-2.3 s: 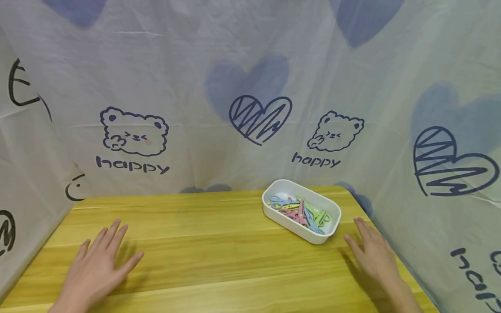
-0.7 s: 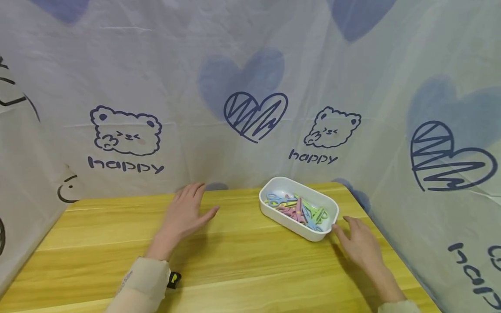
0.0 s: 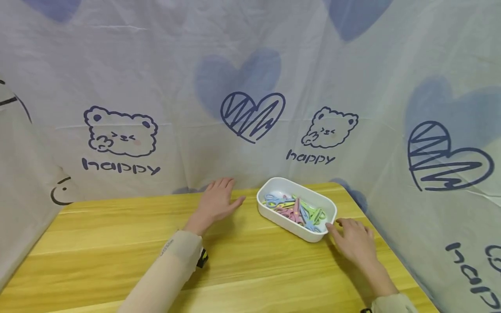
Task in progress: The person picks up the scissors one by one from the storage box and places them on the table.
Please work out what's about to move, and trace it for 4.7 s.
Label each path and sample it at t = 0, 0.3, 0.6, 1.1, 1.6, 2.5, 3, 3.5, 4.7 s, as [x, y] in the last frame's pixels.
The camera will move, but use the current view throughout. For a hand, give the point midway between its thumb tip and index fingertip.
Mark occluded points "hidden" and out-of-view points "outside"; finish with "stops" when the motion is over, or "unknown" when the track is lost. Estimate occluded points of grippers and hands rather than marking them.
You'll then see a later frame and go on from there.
white storage box: [297, 210] [297, 210] [297, 210] [297, 210] [298, 210] [295, 210] [285, 210] [268, 209] [222, 203]
left hand: [239, 186] [248, 187] [255, 188] [260, 188] [259, 189] [255, 193] [246, 196] [230, 199] [188, 205]
right hand: [326, 218] [323, 218] [324, 221] [324, 221] [324, 222] [323, 222] [316, 218] [300, 211] [256, 195]

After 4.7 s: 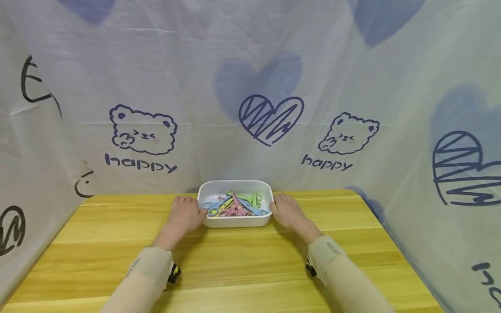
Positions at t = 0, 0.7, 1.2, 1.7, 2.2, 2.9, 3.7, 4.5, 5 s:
right hand: [269, 198] [266, 198] [266, 197] [265, 192] [257, 187] [244, 191] [238, 202] [238, 208] [239, 209]

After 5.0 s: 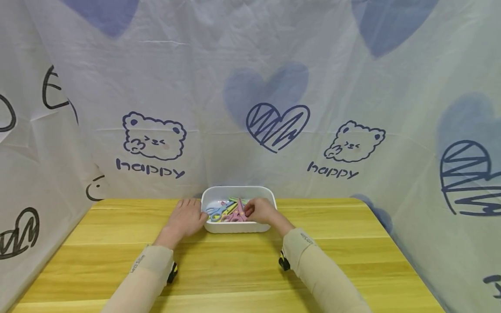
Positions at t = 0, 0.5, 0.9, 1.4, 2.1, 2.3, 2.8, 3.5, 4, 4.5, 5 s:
pink scissors: [240, 210] [240, 210] [239, 210] [238, 208] [239, 205] [240, 204] [243, 200] [251, 195] [262, 195] [276, 201] [289, 208]
right hand: [244, 214] [243, 214] [242, 214] [242, 213] [242, 210] [243, 208] [243, 201] [250, 196] [261, 197] [274, 203] [286, 209]

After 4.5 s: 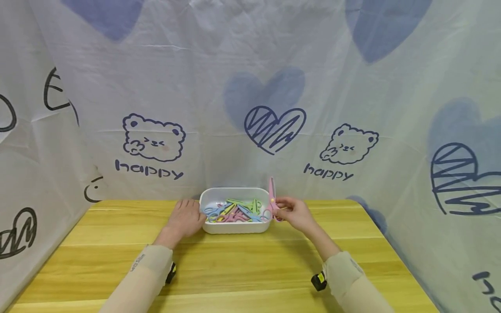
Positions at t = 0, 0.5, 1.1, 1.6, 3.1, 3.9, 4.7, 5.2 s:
pink scissors: [273, 202] [287, 208] [299, 218] [305, 228] [332, 253] [334, 253] [335, 256] [338, 257]
right hand: [271, 204] [283, 210] [295, 220] [302, 229] [325, 252] stops

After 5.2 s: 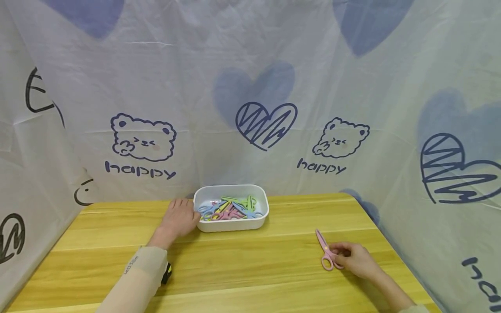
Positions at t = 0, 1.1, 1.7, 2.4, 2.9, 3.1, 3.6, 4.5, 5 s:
right hand: [323, 247] [324, 247] [321, 238] [300, 220] [284, 211] [278, 208] [263, 203] [246, 202] [243, 204]

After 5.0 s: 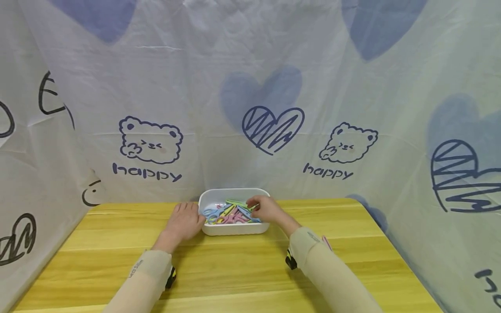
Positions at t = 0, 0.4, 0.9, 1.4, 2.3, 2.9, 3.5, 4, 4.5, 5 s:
blue scissors: [247, 213] [247, 213] [243, 211] [242, 211] [242, 210] [242, 210] [244, 205] [246, 201] [248, 201] [258, 202]
right hand: [248, 207] [245, 207] [242, 209] [241, 209] [238, 208] [237, 205] [238, 197] [241, 191] [244, 188] [253, 189]

